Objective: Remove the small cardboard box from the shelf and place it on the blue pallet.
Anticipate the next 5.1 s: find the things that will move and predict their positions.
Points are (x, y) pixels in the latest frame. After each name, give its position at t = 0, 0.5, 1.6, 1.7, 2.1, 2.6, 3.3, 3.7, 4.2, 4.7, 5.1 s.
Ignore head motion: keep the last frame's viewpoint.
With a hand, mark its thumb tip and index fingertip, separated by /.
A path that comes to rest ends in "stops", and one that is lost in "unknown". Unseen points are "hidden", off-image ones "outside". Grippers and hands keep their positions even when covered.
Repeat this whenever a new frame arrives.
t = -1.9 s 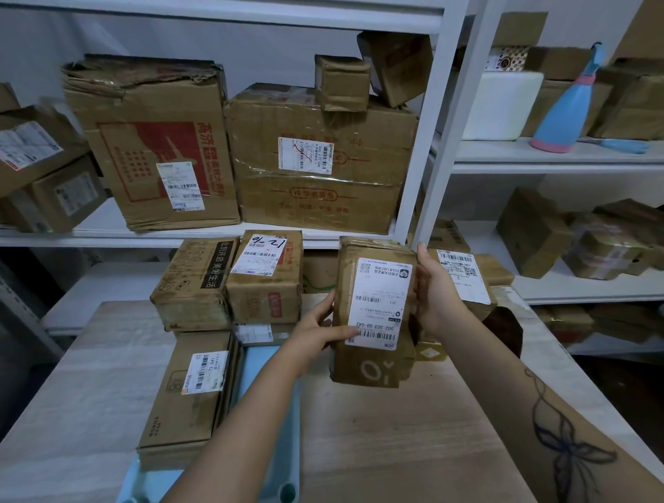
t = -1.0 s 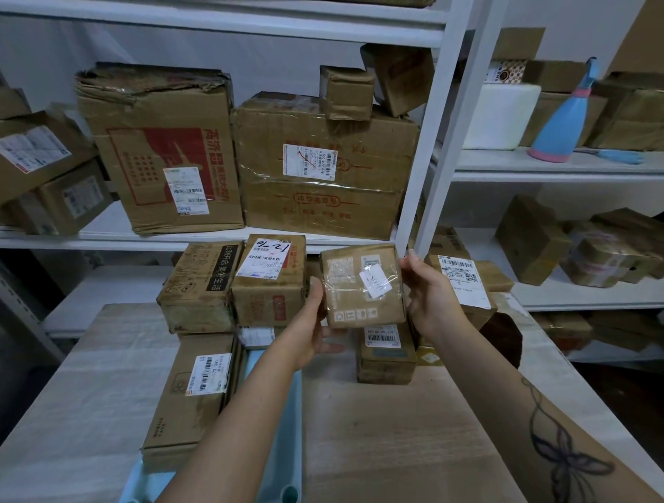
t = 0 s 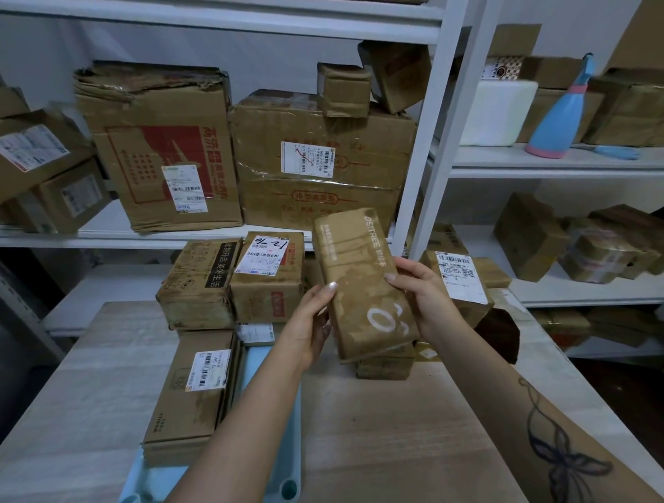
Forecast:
long cardboard box with white logo: (364, 284) (366, 306) (360, 273) (358, 274) (355, 270) (349, 249) (352, 250) (329, 249) (265, 266) (237, 289) (201, 322)
left hand: (347, 291)/(346, 285) (355, 309)/(339, 278) (348, 296)/(338, 265) (343, 297)/(331, 263) (334, 289)/(324, 266) (319, 285)/(329, 272) (318, 278)/(317, 259) (315, 282)/(304, 257) (258, 303)/(264, 279) (196, 293)/(211, 287) (161, 321)/(179, 323)
right hand: (384, 279)/(384, 261) (395, 247)/(375, 248) (395, 255)/(388, 243) (395, 250)/(394, 237) (376, 260)/(377, 265) (362, 281)/(374, 248) (363, 270)/(357, 247) (365, 254)/(348, 252) (313, 274)/(305, 247) (257, 292)/(250, 277) (222, 324)/(223, 316)

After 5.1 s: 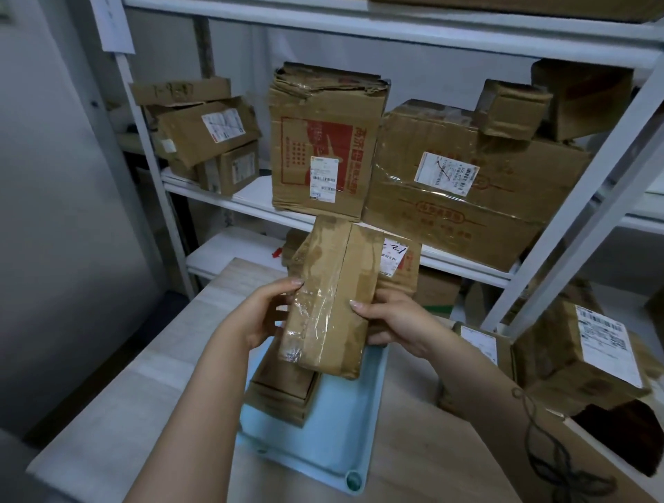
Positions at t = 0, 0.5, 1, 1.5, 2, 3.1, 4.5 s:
long cardboard box with white logo: (331, 298) (284, 335) (289, 344) (289, 342) (287, 343) (284, 353) (289, 346)
left hand: (304, 286)/(311, 292) (258, 305)/(271, 319) (266, 311)/(275, 331) (268, 306)/(281, 332) (273, 309)/(283, 332) (271, 302)/(279, 335) (277, 282)/(271, 278)
right hand: (349, 305)/(348, 299) (316, 316)/(319, 335) (315, 325)/(321, 338) (319, 329)/(323, 337) (315, 329)/(323, 337) (317, 313)/(325, 310) (328, 316)/(336, 310)

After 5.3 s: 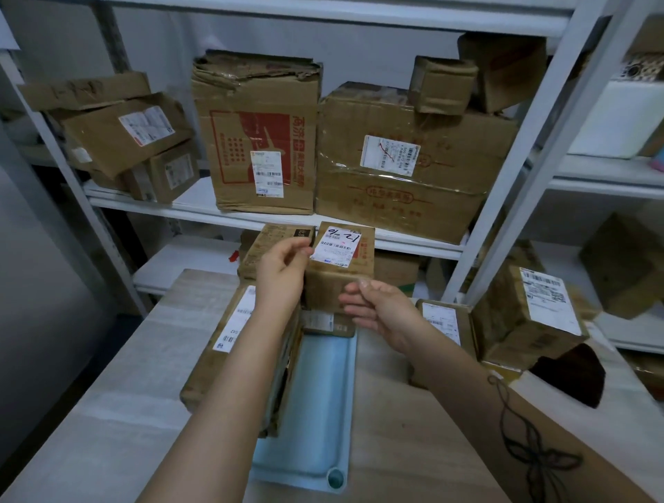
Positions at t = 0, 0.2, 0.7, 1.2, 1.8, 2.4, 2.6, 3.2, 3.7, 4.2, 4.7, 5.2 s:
Kinbata cardboard box: (443, 334) (443, 334) (443, 334) (445, 340) (432, 325) (448, 243) (434, 237) (420, 259) (436, 248) (428, 253) (446, 259) (444, 263)
left hand: (306, 249)/(314, 239) (341, 255)/(352, 242) (404, 283)/(416, 287) (426, 336)/(417, 339) (425, 337)/(409, 337) (436, 281)/(405, 268) (434, 262)/(401, 257) (404, 263)/(411, 267) (412, 251)/(391, 237) (430, 264)/(426, 262) (393, 261)/(404, 261) (414, 251)/(428, 261)
right hand: (359, 279)/(346, 291) (391, 282)/(386, 296) (436, 315)/(422, 320) (434, 340)/(452, 344) (438, 326)/(452, 328) (456, 267)/(475, 255) (450, 261)/(462, 243) (462, 246)/(466, 241) (435, 250)/(483, 237) (469, 239)/(461, 235) (466, 253)/(455, 255) (483, 237)/(461, 260)

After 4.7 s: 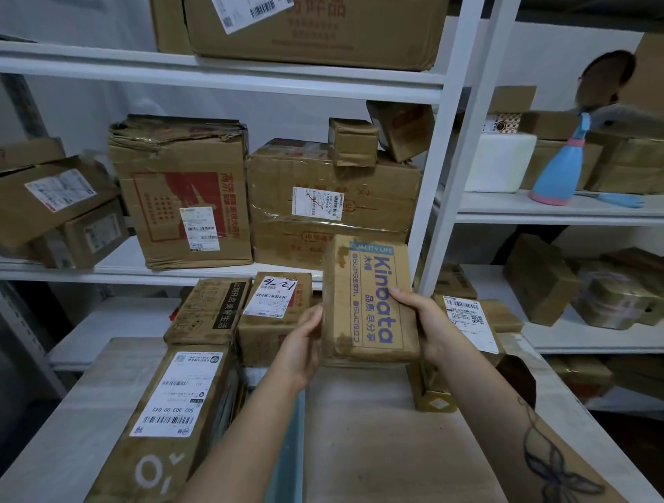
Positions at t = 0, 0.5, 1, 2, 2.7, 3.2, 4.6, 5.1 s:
Kinbata cardboard box: (370, 301) (369, 305) (364, 310) (368, 346) (370, 374) (372, 386) (361, 323) (305, 290)
left hand: (323, 309)/(336, 306) (340, 297)/(355, 305) (331, 284)/(351, 304) (354, 326)/(349, 325) (351, 341)/(353, 356) (351, 337)/(355, 367) (309, 298)/(333, 314) (257, 283)/(266, 292)
right hand: (387, 293)/(378, 296) (400, 277)/(386, 299) (396, 280)/(389, 303) (384, 295)/(381, 293) (388, 303)/(385, 312) (389, 325)/(386, 326) (412, 271)/(407, 294) (336, 248)/(345, 250)

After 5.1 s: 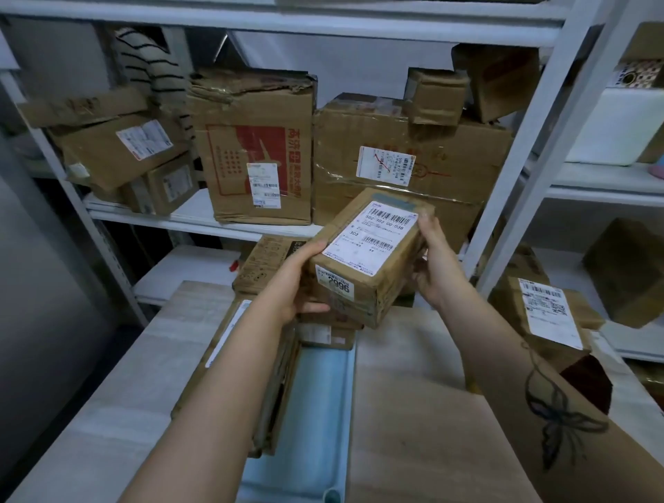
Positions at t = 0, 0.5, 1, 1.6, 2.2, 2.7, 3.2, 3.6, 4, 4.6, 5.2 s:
Kinbata cardboard box: (368, 255) (296, 237) (280, 244) (276, 246) (260, 243) stops
small cardboard box with QR code label: (539, 322) (539, 322) (539, 322) (539, 322) (539, 322) (539, 322) (539, 322) (523, 322) (517, 312) (474, 318) (437, 335)
left hand: (327, 242)/(333, 252) (256, 222)/(267, 235) (240, 222)/(255, 234) (219, 216)/(240, 240) (303, 227)/(307, 228) (412, 271)/(420, 270) (481, 314)/(483, 312) (526, 313)/(514, 322) (538, 315)/(509, 318) (477, 330)/(456, 301) (437, 346)/(414, 309)
right hand: (413, 213)/(418, 217) (313, 231)/(314, 223) (285, 242)/(289, 234) (284, 247)/(287, 241) (335, 249)/(323, 254) (418, 272)/(416, 267) (519, 287)/(511, 278) (557, 318)/(578, 315) (567, 312)/(562, 309) (522, 284)/(528, 277) (464, 298)/(463, 282)

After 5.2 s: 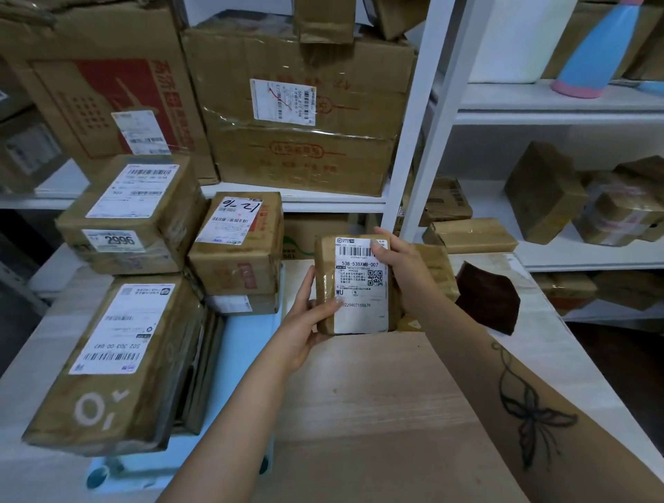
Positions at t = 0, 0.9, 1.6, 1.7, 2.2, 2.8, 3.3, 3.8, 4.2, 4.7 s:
small cardboard box with QR code label: (356, 284) (331, 299) (337, 307) (333, 309) (324, 312) (324, 313) (322, 311) (326, 327) (327, 325) (328, 311)
left hand: (343, 299)/(321, 263) (335, 305)/(300, 296) (324, 331)/(315, 300) (325, 328)/(308, 298) (315, 339)/(297, 316) (314, 333)/(285, 291) (316, 346)/(280, 294) (295, 312)/(293, 304) (300, 311)/(310, 311) (309, 329)/(306, 294)
right hand: (368, 244)/(369, 227) (325, 265)/(365, 239) (328, 285)/(331, 264) (327, 286)/(331, 265) (335, 283)/(328, 270) (343, 269)/(331, 281) (338, 286)/(326, 294) (343, 289)/(331, 289) (337, 292)/(342, 281) (340, 295)/(336, 279)

